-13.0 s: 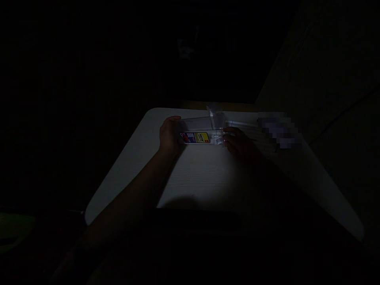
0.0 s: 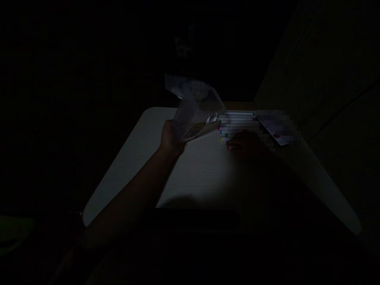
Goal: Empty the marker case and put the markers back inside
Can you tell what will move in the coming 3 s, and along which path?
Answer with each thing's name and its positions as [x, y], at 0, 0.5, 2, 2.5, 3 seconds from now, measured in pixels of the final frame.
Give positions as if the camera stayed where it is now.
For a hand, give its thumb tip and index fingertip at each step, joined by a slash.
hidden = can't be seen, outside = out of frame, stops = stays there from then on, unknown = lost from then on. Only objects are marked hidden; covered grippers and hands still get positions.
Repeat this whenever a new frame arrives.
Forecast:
clear plastic marker case: [196, 117] [197, 117] [199, 124] stops
white marker with orange tip: [245, 147] [244, 148] [250, 117] [230, 124] [226, 125]
right hand: [231, 147]/[226, 148] [228, 146]/[221, 145] [287, 104]/[284, 103] [253, 113]/[257, 111] [251, 116]/[255, 112]

